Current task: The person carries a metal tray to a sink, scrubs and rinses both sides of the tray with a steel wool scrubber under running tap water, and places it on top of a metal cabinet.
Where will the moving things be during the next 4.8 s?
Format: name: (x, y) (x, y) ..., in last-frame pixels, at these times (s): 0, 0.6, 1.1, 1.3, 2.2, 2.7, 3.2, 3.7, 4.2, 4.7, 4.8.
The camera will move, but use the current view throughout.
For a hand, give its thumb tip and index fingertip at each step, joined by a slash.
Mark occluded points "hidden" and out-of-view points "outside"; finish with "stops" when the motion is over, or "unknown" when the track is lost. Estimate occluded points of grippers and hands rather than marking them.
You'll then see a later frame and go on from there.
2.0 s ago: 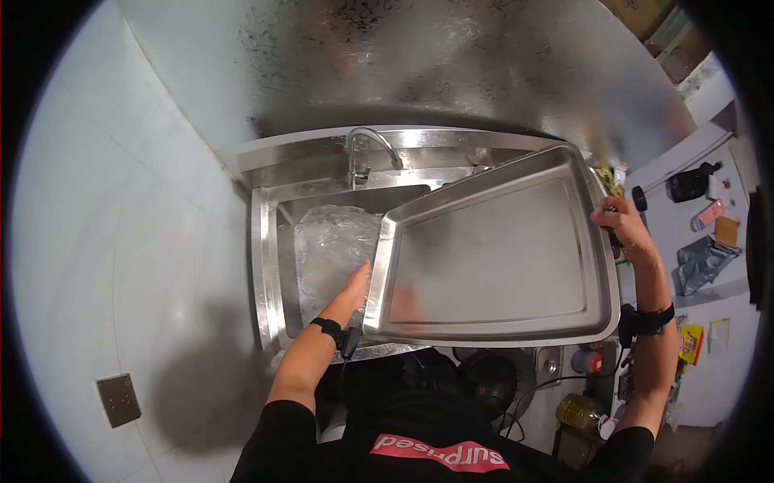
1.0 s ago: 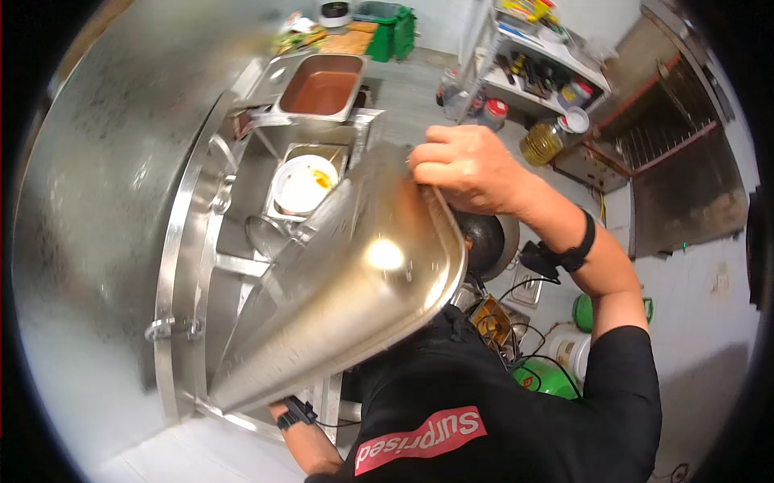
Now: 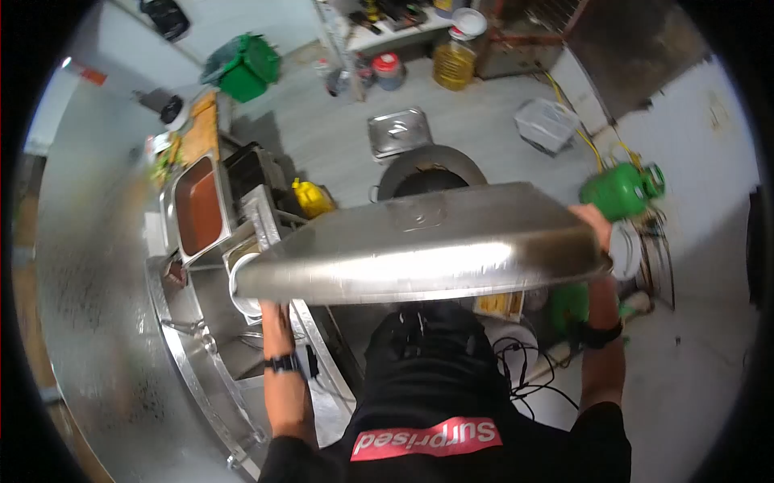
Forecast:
large rectangular metal tray: (423, 245) (567, 233) (596, 272) (597, 269) (584, 288) (589, 210) (610, 149) (633, 126) (635, 70) (601, 26) (600, 28)
left hand: (260, 265)/(268, 255) (391, 209)/(387, 213) (378, 254)/(378, 250) (373, 238)/(379, 227) (364, 241)/(367, 232) (394, 149)/(393, 146) (447, 72)/(444, 73) (477, 44)/(474, 45) (531, 30)/(529, 36) (562, 29)/(563, 32) (554, 33)/(553, 34)
right hand: (567, 232)/(571, 217) (611, 253)/(622, 259) (646, 279)/(654, 282) (648, 292)/(655, 297) (627, 285)/(636, 289) (630, 224)/(636, 228) (636, 163)/(640, 168) (665, 146)/(669, 152) (682, 99)/(683, 102) (645, 54)/(645, 55) (636, 44)/(637, 49)

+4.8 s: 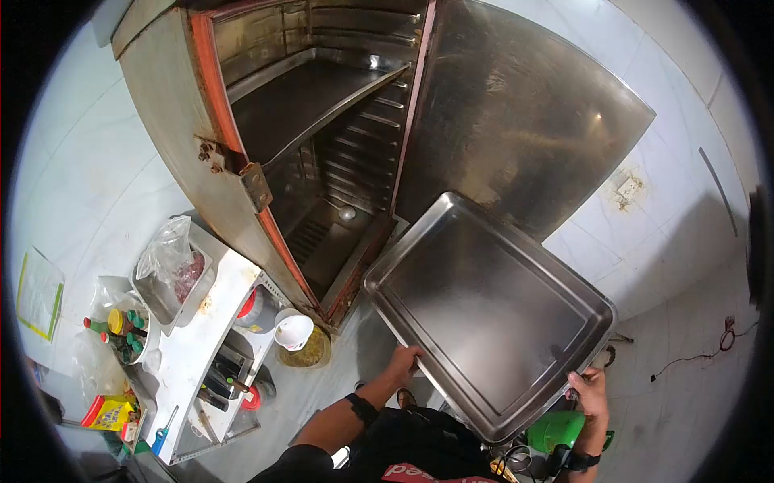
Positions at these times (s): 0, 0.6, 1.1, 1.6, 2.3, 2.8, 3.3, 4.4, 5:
large rectangular metal tray: (490, 312) (458, 335) (444, 298) (461, 240) (523, 166) (524, 166) (563, 161) (496, 189) (496, 190)
steel wool scrubber: hidden hidden hidden hidden hidden (557, 347) hidden (567, 300) (522, 310)
left hand: (420, 351)/(420, 353) (386, 312)/(394, 317) (330, 337)/(345, 340) (313, 382)/(322, 380) (423, 233)/(424, 224) (446, 217)/(448, 220) (480, 243)/(473, 243) (484, 282)/(482, 268) (496, 283)/(493, 273)
right hand: (574, 371)/(574, 381) (535, 333)/(526, 334) (528, 334)/(517, 324) (556, 302)/(544, 296) (605, 291)/(600, 270) (574, 337)/(563, 326) (550, 312)/(542, 307) (561, 305)/(580, 292) (523, 319)/(526, 309)

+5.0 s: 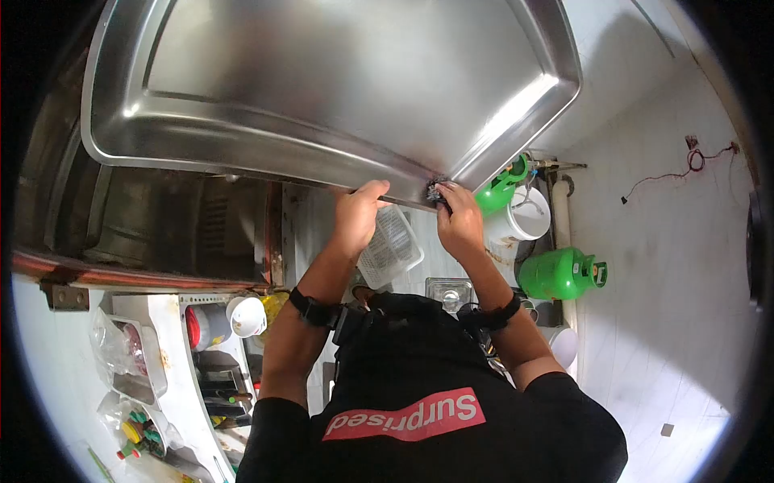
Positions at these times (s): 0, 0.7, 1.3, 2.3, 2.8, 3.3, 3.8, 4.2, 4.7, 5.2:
large rectangular metal tray: (333, 72) (379, 72) (379, 60) (375, 33) (371, 16) (390, 7) (400, 28) (480, 78) outside hidden
steel wool scrubber: (437, 193) (466, 195) (455, 186) (483, 199) (529, 128) (439, 172) (443, 217) (444, 239) (435, 233) outside
left hand: (384, 181)/(376, 169) (398, 180)/(395, 167) (408, 178)/(407, 170) (401, 176)/(389, 160) (401, 186)/(390, 167) (395, 179)/(393, 166) (379, 182)/(375, 165) (366, 178)/(368, 165) (339, 215)/(343, 189) (266, 348)/(269, 338)
right hand: (443, 203)/(441, 190) (475, 197)/(473, 192) (456, 184)/(457, 175) (483, 203)/(482, 193) (534, 144)/(537, 139) (448, 160)/(445, 150) (472, 204)/(473, 189) (457, 214)/(457, 198) (456, 200)/(447, 182) unknown

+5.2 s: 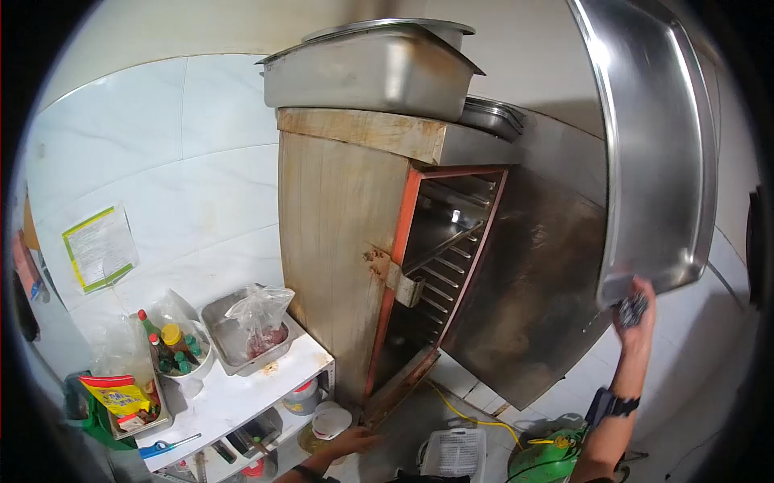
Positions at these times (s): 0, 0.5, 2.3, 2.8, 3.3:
large rectangular metal tray: (653, 151) (600, 99) hidden hidden hidden
steel wool scrubber: (630, 310) (643, 156) hidden hidden hidden
left hand: (376, 438)/(375, 437) (323, 469)/(325, 469) unknown
right hand: (639, 278)/(636, 278) (642, 136)/(644, 141) unknown

